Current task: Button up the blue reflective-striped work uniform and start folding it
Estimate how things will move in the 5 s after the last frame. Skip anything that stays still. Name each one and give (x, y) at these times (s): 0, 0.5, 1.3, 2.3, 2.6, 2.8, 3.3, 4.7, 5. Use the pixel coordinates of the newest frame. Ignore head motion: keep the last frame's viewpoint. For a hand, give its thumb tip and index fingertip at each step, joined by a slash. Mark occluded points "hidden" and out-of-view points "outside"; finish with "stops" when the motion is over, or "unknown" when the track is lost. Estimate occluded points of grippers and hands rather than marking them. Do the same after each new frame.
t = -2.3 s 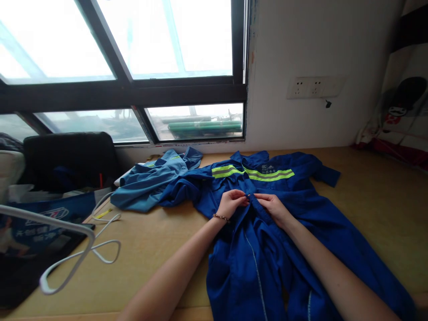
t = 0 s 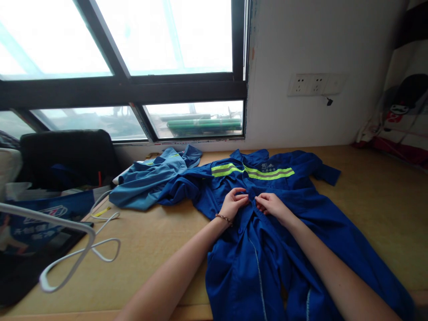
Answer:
dark blue reflective-striped work uniform: (267, 225) (269, 227) (269, 234) stops
left hand: (250, 199)/(245, 192) (247, 201)/(245, 181) (242, 208)/(246, 200) (256, 208)/(252, 208) (254, 206)/(251, 206) (252, 205)/(250, 204) (252, 209)/(254, 206) (250, 207)/(242, 202) (255, 209)/(245, 203)
right hand: (255, 197)/(257, 205) (266, 216)/(264, 210) (260, 223)/(259, 219) (258, 210)/(257, 208) (263, 204)/(256, 203) (259, 206)/(254, 201) (256, 208)/(255, 207) (256, 206)/(256, 206) (256, 204)/(257, 210)

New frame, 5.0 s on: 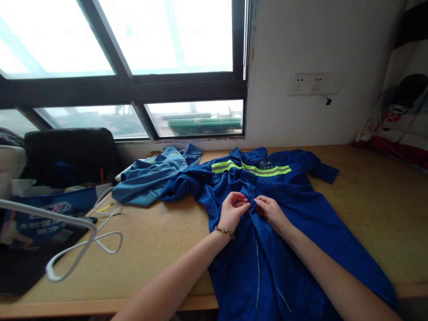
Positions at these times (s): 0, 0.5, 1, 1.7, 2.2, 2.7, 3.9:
dark blue reflective-striped work uniform: (266, 228) (267, 239) (273, 236) (264, 228) (265, 219) stops
left hand: (253, 204)/(244, 199) (251, 222)/(249, 218) (215, 245)/(223, 229) (233, 194)/(233, 194) (244, 193)/(243, 188) (239, 189)/(237, 190) (242, 187)/(242, 188)
right hand: (255, 200)/(255, 206) (265, 212)/(266, 221) (293, 266)/(295, 260) (249, 189)/(250, 188) (251, 187)/(246, 183) stops

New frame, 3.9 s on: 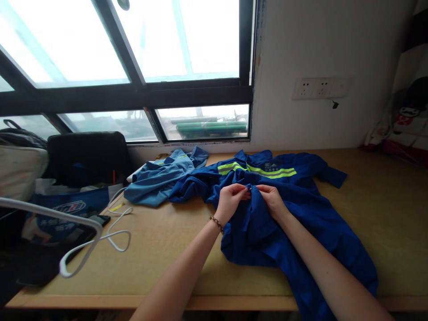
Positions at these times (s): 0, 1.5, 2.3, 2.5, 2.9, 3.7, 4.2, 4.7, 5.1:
left hand: (249, 189)/(249, 190) (248, 190)/(243, 194) (248, 193)/(244, 190) (249, 192)/(242, 189) (250, 191)/(244, 186) (261, 209)/(253, 197) (255, 215)/(251, 192) (252, 196)/(249, 193) (256, 203)/(253, 206)
right hand: (256, 191)/(252, 187) (248, 196)/(251, 195) (250, 192)/(251, 199) (251, 192)/(252, 199) (257, 184)/(258, 194) (266, 182)/(269, 180) (269, 177)/(264, 182) (264, 183)/(262, 182) (253, 197)/(250, 195)

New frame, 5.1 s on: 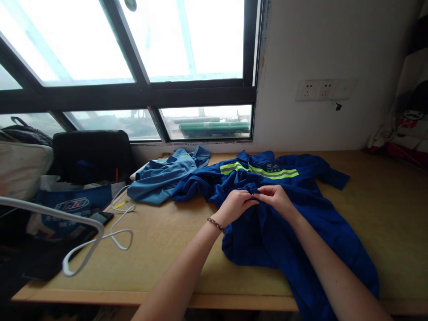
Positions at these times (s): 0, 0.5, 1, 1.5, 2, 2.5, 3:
left hand: (259, 203)/(255, 206) (252, 192)/(252, 195) (252, 191)/(251, 195) (251, 191)/(252, 194) (250, 190)/(248, 194) (254, 192)/(251, 193) (250, 187)/(249, 190)
right hand: (256, 197)/(253, 195) (258, 194)/(256, 192) (264, 187)/(258, 190) (255, 194)/(253, 195) (254, 193)/(254, 197) (257, 191)/(258, 195) (263, 200)/(262, 197)

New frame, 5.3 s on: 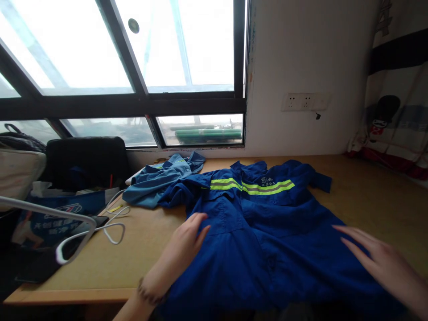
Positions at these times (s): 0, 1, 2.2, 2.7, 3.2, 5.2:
dark blue reflective-striped work uniform: (257, 236) (264, 222) (267, 221) (266, 222) (271, 218) (267, 221)
left hand: (209, 227)/(210, 219) (220, 176)/(218, 172) (217, 175)/(215, 173) (217, 175)/(215, 173) (221, 174)/(220, 173) (218, 180)/(216, 178)
right hand: (321, 225)/(313, 213) (285, 181)/(287, 177) (340, 180)/(337, 178) unknown

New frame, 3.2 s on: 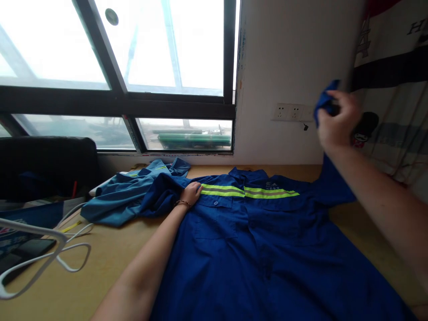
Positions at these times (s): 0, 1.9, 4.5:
left hand: (205, 186)/(204, 185) (200, 193)/(199, 190) (185, 214)/(191, 205)

